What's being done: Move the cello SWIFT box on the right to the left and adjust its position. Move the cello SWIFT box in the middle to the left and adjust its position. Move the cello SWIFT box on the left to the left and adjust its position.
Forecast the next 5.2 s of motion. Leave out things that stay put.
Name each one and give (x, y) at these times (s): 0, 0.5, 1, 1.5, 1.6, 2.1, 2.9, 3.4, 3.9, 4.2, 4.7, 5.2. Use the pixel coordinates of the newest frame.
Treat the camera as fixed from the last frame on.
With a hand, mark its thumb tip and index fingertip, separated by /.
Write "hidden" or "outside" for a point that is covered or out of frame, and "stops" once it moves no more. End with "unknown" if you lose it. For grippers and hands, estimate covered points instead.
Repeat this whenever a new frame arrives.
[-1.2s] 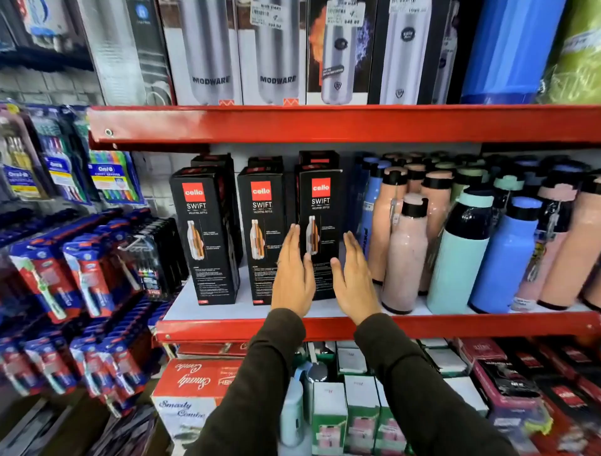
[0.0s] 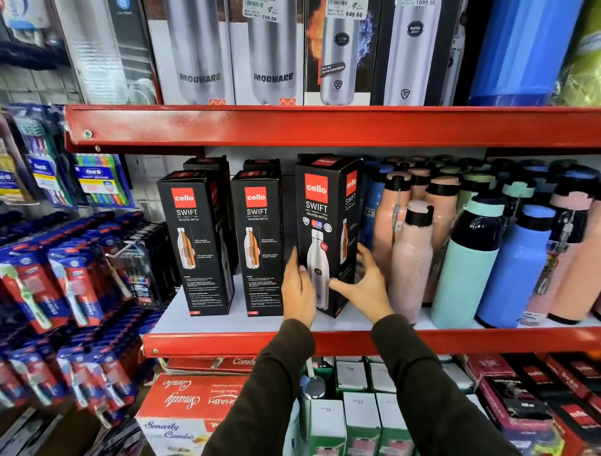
left hand: (301, 266)/(296, 247) (302, 273)/(299, 252) (305, 275)/(302, 255) (264, 272)/(261, 251) (251, 274)/(240, 255) (225, 268)/(245, 262) (233, 276)/(237, 267) (241, 284)/(239, 266) (190, 278)/(183, 259) (170, 272)/(176, 262) (153, 275)/(175, 273) (164, 272)/(170, 262)
right hand: (330, 281)/(351, 243) (333, 281)/(339, 245) (338, 283)/(344, 252) (311, 276)/(312, 266) (295, 281)/(294, 265) (256, 298)/(276, 267) (265, 298)/(281, 258) (276, 291)/(281, 267) (243, 281)/(240, 269) (210, 297)/(219, 272) (178, 300)/(213, 275) (181, 294)/(219, 253)

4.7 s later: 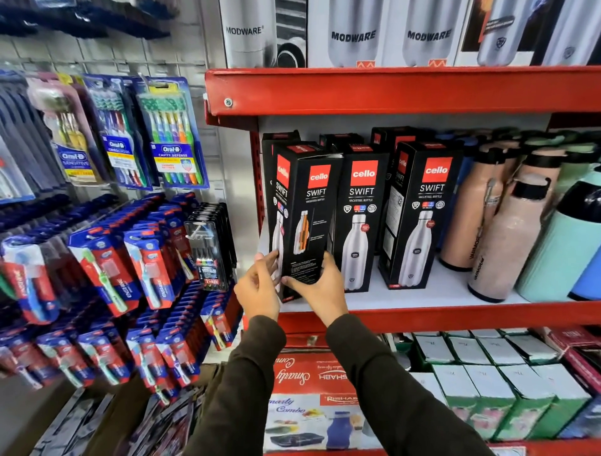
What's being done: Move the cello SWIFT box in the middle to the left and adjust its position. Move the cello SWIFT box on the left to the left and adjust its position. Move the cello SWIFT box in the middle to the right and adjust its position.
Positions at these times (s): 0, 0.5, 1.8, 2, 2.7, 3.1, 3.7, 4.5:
black cello SWIFT bottle box: (358, 218) (358, 218) (358, 218) (358, 218) (359, 219) (354, 220) (361, 231) (365, 232)
black cello SWIFT bottle box: (304, 220) (287, 216) (287, 233) stops
left hand: (260, 256)/(275, 253) (260, 252)/(259, 242) (269, 280)/(269, 272) (270, 280)/(270, 272) (353, 258)/(339, 235) (338, 250)/(329, 243) (341, 270)/(334, 260) (412, 271)/(411, 245)
right hand: (283, 280)/(308, 255) (286, 274)/(314, 232) (309, 275)/(308, 261) (310, 275)/(308, 262) (379, 255)/(381, 240) (376, 250)/(375, 242) (384, 272)/(380, 261) (447, 255)/(449, 239)

